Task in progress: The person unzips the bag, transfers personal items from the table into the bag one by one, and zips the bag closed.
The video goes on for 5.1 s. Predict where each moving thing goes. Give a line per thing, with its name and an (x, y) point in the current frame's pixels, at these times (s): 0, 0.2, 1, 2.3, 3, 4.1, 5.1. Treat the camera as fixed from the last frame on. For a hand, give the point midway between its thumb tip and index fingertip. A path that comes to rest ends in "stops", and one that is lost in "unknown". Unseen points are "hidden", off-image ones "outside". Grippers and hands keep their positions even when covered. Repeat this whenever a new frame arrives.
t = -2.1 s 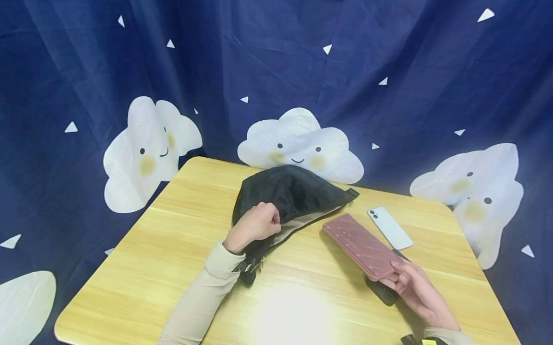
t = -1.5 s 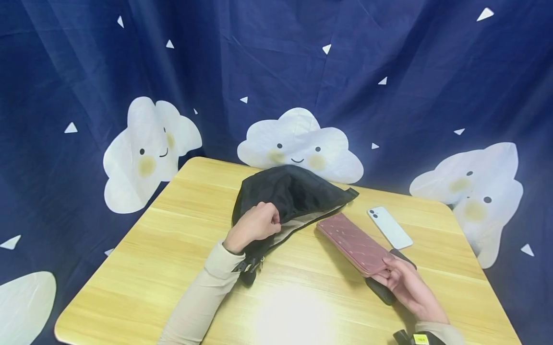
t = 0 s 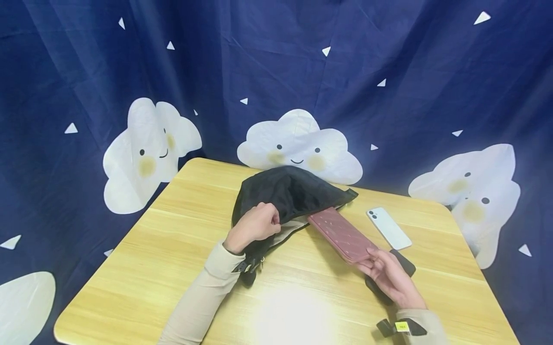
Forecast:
maroon long wallet: (343, 236) (339, 232) (331, 223) (320, 216) (310, 218) (303, 219) (298, 219)
right hand: (363, 251) (359, 247) (347, 238) (333, 232) (324, 230) (312, 226) (305, 222)

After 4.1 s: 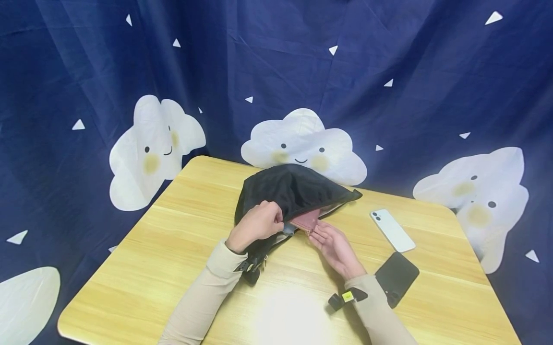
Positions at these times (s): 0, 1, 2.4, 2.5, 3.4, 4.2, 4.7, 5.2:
right hand: (315, 226) (308, 222) (285, 221) (284, 222) (288, 225) (326, 230) (348, 229) (365, 232)

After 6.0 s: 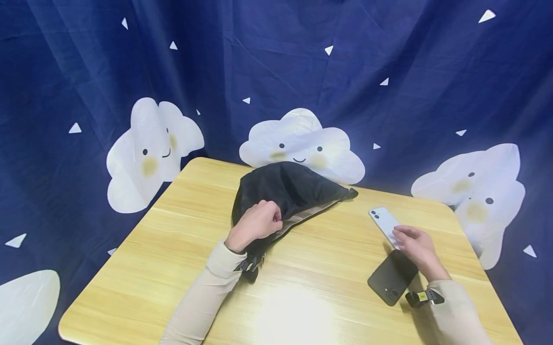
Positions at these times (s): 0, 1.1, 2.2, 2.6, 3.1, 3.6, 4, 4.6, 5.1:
right hand: (395, 231) (402, 240) (400, 246) (399, 247) (399, 249) (410, 242) (414, 245) (414, 250) (411, 252)

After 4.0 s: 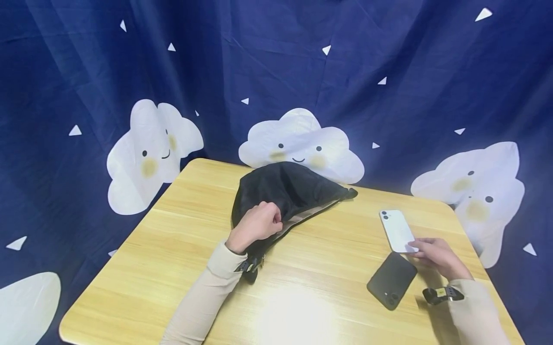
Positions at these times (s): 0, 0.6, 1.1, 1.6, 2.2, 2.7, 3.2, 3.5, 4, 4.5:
white smartphone: (398, 231) (399, 232) (398, 232) (397, 233) (395, 233) (392, 234) (387, 234) (384, 235) (378, 234) (372, 235)
right hand: (414, 244) (414, 249) (411, 251) (412, 250) (414, 248) (410, 248) (406, 248) (404, 248) (398, 249) (390, 249)

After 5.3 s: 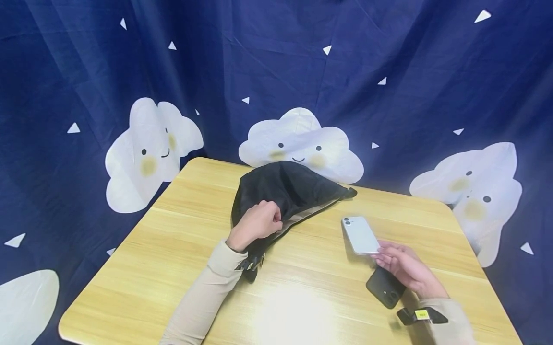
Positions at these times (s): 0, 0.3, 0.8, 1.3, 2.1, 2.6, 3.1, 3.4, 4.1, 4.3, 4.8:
white smartphone: (360, 235) (357, 234) (351, 236) (343, 233) (333, 232) (328, 229) (322, 227) (316, 225) (311, 223) (310, 221) (304, 220)
right hand: (378, 248) (374, 247) (368, 248) (359, 246) (348, 244) (343, 241) (335, 239) (329, 238) (323, 235) (322, 233) (314, 230)

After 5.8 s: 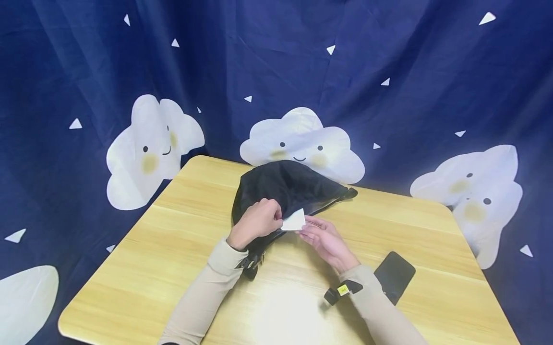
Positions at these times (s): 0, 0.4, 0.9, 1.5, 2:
right hand: (301, 224) (298, 224) (296, 223) (301, 215) (303, 213)

